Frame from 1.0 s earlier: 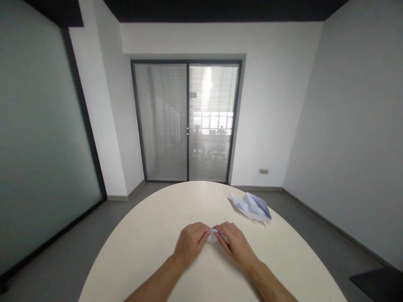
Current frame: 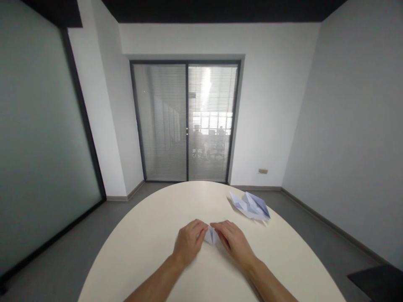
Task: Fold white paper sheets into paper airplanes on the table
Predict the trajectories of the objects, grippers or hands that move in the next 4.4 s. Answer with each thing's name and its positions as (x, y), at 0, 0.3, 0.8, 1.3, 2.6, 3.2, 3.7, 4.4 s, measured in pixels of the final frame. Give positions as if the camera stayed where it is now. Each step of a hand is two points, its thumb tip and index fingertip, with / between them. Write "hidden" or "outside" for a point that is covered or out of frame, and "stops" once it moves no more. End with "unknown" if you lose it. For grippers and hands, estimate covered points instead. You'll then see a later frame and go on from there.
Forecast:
white paper boat / creased sheet: (211, 236) (211, 238) (210, 234) (209, 231) (208, 224) (214, 229) stops
left hand: (206, 228)/(210, 231) (204, 226)/(208, 230) (199, 222)/(202, 223) (195, 220)/(198, 222) (189, 216)/(190, 217) (198, 224)/(201, 223) (202, 229)/(201, 219) (202, 228)/(200, 215)
right hand: (219, 232)/(209, 226) (220, 230)/(214, 228) (223, 226)/(220, 225) (226, 226)/(222, 221) (229, 227)/(225, 225) (218, 239)/(215, 219) (217, 233)/(217, 230) (219, 230)/(215, 229)

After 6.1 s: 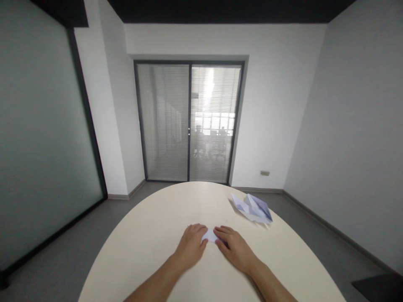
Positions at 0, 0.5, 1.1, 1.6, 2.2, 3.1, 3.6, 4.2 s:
white paper boat / creased sheet: (210, 236) (212, 236) (210, 233) (210, 232) (212, 233) (213, 237) (213, 234) (226, 215)
left hand: (206, 240)/(211, 231) (207, 239)/(211, 231) (206, 237)/(210, 231) (207, 236)/(211, 229) (207, 238)/(211, 230) (205, 234)/(209, 230) (201, 229)/(207, 225) (199, 239)/(204, 227)
right hand: (218, 240)/(211, 232) (219, 240)/(212, 234) (218, 234)/(212, 232) (218, 234)/(212, 231) (218, 238)/(213, 232) (221, 238)/(214, 230) (225, 235)/(218, 231) (240, 227)/(235, 223)

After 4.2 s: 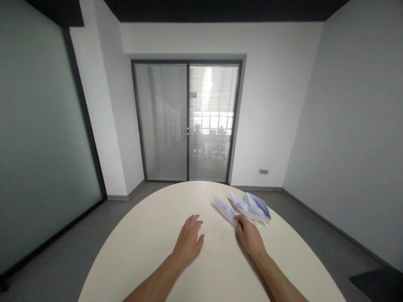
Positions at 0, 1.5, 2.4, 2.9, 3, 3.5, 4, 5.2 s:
white paper boat / creased sheet: (226, 211) (235, 211) (238, 210) (238, 210) (238, 210) (235, 210) (206, 216) (205, 220)
left hand: (199, 235)/(204, 224) (201, 237)/(204, 229) (211, 241)/(209, 226) unknown
right hand: (240, 223)/(235, 219) (243, 222)/(242, 213) unknown

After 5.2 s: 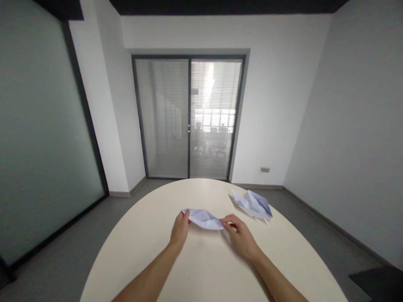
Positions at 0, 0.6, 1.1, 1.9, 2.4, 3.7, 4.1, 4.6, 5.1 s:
white paper boat / creased sheet: (205, 219) (206, 218) (216, 228) (217, 226) (217, 227) (212, 226) (209, 225) (206, 223) (212, 231)
left hand: (190, 209)/(192, 213) (190, 211)/(192, 213) (211, 222)/(213, 219) (215, 228)/(212, 217) (215, 229)/(211, 217) (206, 224)/(207, 211) (198, 219)/(198, 210) (194, 215)/(195, 210) (199, 218)/(201, 212)
right hand: (223, 222)/(219, 223) (228, 219)/(225, 220) (218, 228)/(215, 224) (218, 240)/(211, 240) (219, 243)/(214, 243) (219, 232)/(211, 225) (222, 234)/(216, 233) (224, 231)/(224, 235) (228, 227)/(225, 212)

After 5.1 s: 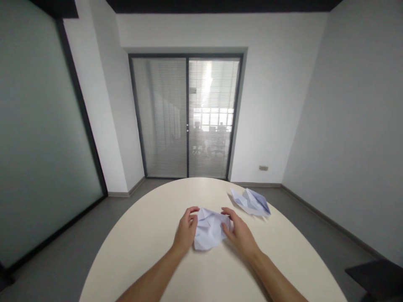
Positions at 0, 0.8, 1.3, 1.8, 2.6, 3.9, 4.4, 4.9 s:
white paper boat / creased sheet: (209, 228) (209, 230) (215, 229) (212, 231) (212, 222) (214, 220) (220, 227) (210, 252)
left hand: (197, 215)/(199, 210) (199, 216)/(203, 215) (198, 231)/(205, 223) (192, 211)/(193, 212) (200, 218)/(192, 208) (195, 220)/(197, 215) (198, 222)/(198, 227) (200, 234)/(205, 224)
right hand: (225, 224)/(223, 210) (224, 220)/(222, 218) (234, 210)/(234, 214) (227, 215)/(227, 212) (231, 211)/(232, 212) (232, 213)/(232, 212) (246, 207)/(249, 204) unknown

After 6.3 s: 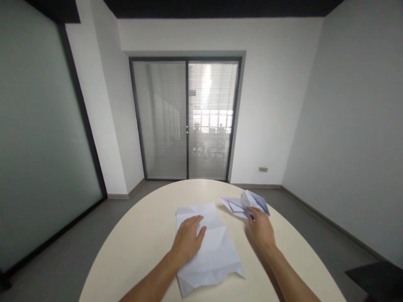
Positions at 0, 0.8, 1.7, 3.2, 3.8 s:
white folded paper boat: (237, 208) (210, 220) (211, 220) (211, 216) (210, 221)
left hand: (204, 227)/(204, 218) (201, 211)/(198, 207) (196, 209)/(200, 214) (195, 210)/(198, 211) (199, 211)/(200, 213)
right hand: (250, 217)/(245, 209) (222, 230)/(219, 234) (232, 215)/(229, 215) (237, 215)/(233, 214) (234, 219)/(226, 216)

